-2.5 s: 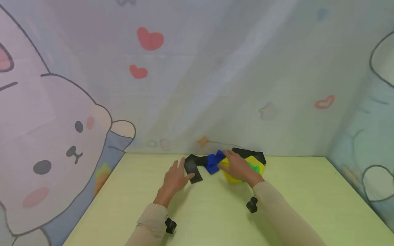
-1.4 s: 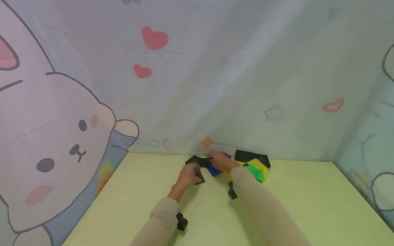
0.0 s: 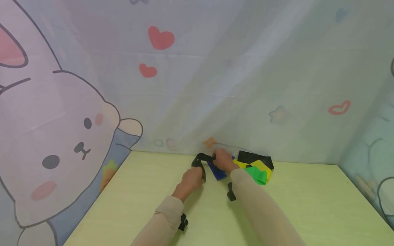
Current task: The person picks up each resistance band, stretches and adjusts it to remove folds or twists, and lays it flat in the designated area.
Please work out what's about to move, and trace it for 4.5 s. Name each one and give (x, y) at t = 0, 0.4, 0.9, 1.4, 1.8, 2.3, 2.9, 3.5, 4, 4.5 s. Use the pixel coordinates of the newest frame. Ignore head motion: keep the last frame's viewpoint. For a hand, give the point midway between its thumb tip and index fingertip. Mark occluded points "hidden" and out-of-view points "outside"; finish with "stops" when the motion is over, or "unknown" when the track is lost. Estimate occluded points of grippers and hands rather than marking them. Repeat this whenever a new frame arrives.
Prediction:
black resistance band: (199, 160) (207, 167) (210, 162) (211, 166) (210, 167) (210, 172) (204, 178) (199, 182) (195, 193) (192, 205)
left hand: (199, 176) (197, 175) (197, 172) (198, 183) (197, 185) (195, 188) (188, 198) (189, 208) (185, 222) (181, 241)
right hand: (211, 157) (211, 154) (217, 149) (217, 147) (216, 147) (215, 145) (213, 143) (209, 145) (201, 154) (195, 165)

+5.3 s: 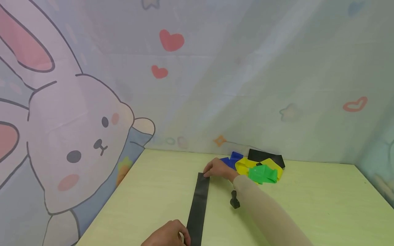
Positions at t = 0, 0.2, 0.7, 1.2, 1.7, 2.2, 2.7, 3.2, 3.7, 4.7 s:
left hand: (186, 239) (187, 239) (186, 241) (184, 241) (185, 240) (185, 241) (185, 242) (186, 242) (185, 242) (196, 211)
right hand: (202, 172) (203, 173) (203, 174) (203, 174) (203, 174) (203, 175) (203, 174) (203, 174) (203, 174) (216, 161)

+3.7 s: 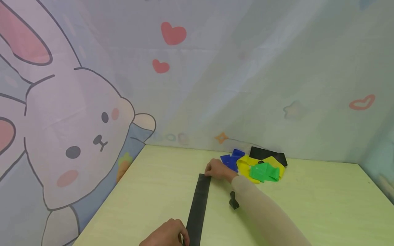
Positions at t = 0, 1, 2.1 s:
left hand: (185, 239) (197, 209) (212, 166)
right hand: (203, 171) (217, 159) (234, 154)

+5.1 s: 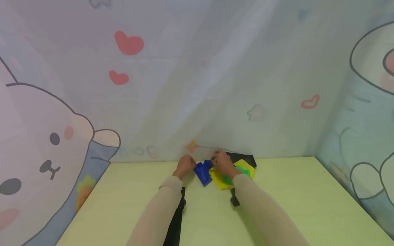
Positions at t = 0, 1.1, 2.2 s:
left hand: (193, 163) (187, 147) (181, 147)
right hand: (209, 159) (212, 150) (222, 171)

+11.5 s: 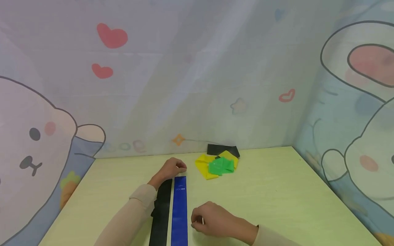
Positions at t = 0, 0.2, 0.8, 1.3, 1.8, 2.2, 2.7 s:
left hand: (186, 166) (189, 164) (197, 161) (201, 161) (204, 159) (206, 161) (207, 161)
right hand: (191, 220) (198, 205) (212, 181) (217, 171) stops

